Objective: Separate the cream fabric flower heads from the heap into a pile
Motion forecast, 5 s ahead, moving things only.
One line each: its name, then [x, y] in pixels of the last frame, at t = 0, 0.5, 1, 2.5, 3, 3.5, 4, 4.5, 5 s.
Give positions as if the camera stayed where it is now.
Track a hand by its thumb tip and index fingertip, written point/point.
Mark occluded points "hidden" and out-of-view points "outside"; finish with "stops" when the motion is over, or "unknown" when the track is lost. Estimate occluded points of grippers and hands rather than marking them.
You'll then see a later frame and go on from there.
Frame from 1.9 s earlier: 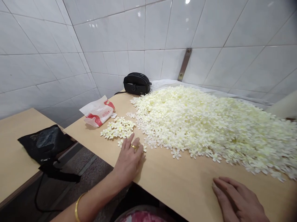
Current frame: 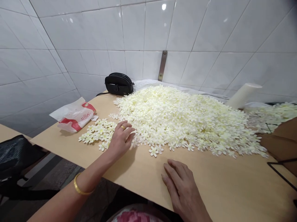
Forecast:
cream fabric flower with yellow centre: [154, 150] [156, 156] [162, 159] stops
small pale fabric flower: [160, 149] [162, 154] [169, 157] stops
left hand: [133, 134]/[137, 133] [136, 146]/[140, 149] [139, 130]/[139, 133] [147, 122]/[144, 126] [150, 119]/[147, 120] [147, 107]/[147, 106] [138, 151]/[140, 154] [156, 154]/[162, 148] [147, 139]/[151, 138]
right hand: [167, 176]/[163, 166] [158, 174]/[155, 161] [166, 173]/[162, 163] [168, 173]/[164, 164] [166, 174]/[164, 164] [168, 172]/[165, 164] [167, 171]/[166, 160] stops

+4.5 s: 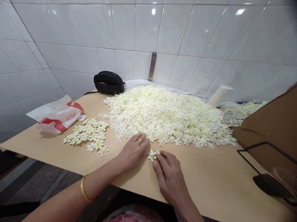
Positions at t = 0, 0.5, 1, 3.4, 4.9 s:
left hand: [147, 150]/[152, 144] [138, 136]/[142, 135] [143, 127]/[144, 127] [137, 101]/[137, 105] [146, 112]/[146, 113]

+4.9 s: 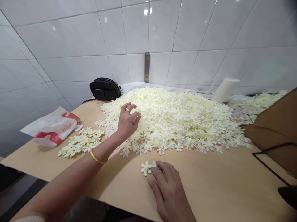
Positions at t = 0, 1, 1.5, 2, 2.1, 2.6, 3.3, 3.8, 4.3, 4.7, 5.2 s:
left hand: [140, 118]/[141, 118] [131, 149]/[126, 133] [123, 143]/[118, 128] [107, 123]/[105, 118] [112, 125]/[111, 118] [137, 158]/[143, 149] [157, 143]/[164, 137] [151, 143]/[153, 141] [150, 132]/[151, 134] [147, 131]/[148, 134] [148, 132]/[148, 135]

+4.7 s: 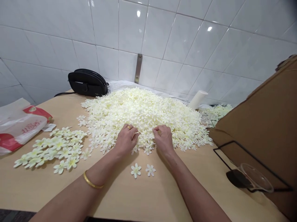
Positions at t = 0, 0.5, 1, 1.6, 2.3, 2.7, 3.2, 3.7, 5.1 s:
cream fabric flower with yellow centre: [135, 170] [135, 170] [135, 170] [135, 170] [135, 170] [137, 168] [140, 172] hidden [147, 136]
left hand: [138, 133]/[138, 136] [138, 133]/[138, 136] [138, 133]/[139, 136] [141, 135]/[141, 138] [142, 147]/[142, 153] [136, 167]/[140, 166] [141, 174]/[142, 173] [143, 177]/[146, 182] [146, 135]/[149, 140]
right hand: [155, 130]/[153, 133] [156, 132]/[155, 132] [153, 135]/[149, 135] [156, 159]/[147, 152] [158, 173]/[154, 175] [153, 138]/[149, 139] [162, 140]/[158, 141] [157, 173]/[151, 173] [149, 137]/[147, 139]

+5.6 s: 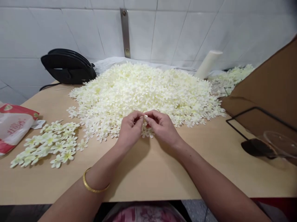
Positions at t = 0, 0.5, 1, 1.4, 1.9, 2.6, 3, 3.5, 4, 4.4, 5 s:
cream fabric flower with yellow centre: [145, 118] [147, 118] [145, 118] [146, 119] [143, 120] [148, 123] [143, 120] [145, 120] [130, 113] [139, 119] [143, 118]
left hand: [145, 119]/[147, 119] [150, 118]/[150, 121] [148, 118]/[147, 121] [150, 117]/[146, 124] [144, 112]/[143, 125] [149, 117]/[144, 127] [145, 111]/[144, 121] [144, 111]/[139, 118] [129, 103]/[125, 112] [139, 109]/[134, 121] [141, 109]/[142, 123]
right hand: [147, 119]/[143, 118] [150, 118]/[147, 120] [146, 119]/[145, 120] [149, 114]/[150, 120] [147, 115]/[149, 125] [148, 115]/[149, 123] [153, 112]/[148, 118] [154, 112]/[155, 118] [148, 117]/[145, 119] [150, 113]/[146, 115] [148, 119]/[143, 123]

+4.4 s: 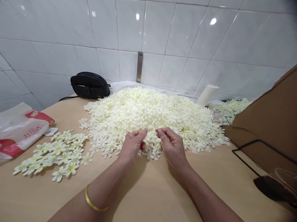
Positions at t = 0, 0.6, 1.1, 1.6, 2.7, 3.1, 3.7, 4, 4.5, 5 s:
cream fabric flower with yellow centre: [148, 137] [152, 137] [151, 138] [152, 135] [153, 133] [152, 137] [140, 128] [147, 133] [150, 138] [151, 135]
left hand: [149, 128]/[143, 139] [152, 128]/[151, 142] [153, 136]/[146, 144] [153, 131]/[148, 143] [155, 134]/[150, 136] [153, 131]/[150, 138] [142, 123]/[136, 132] [149, 129]/[145, 136] [152, 130]/[148, 145] [155, 136]/[150, 140]
right hand: [159, 132]/[155, 135] [156, 138]/[151, 142] [160, 136]/[155, 135] [159, 135]/[152, 133] [157, 135]/[154, 137] [156, 135]/[156, 141] [155, 134]/[153, 137] [157, 132]/[152, 131] [152, 135]/[147, 139] [154, 136]/[153, 140]

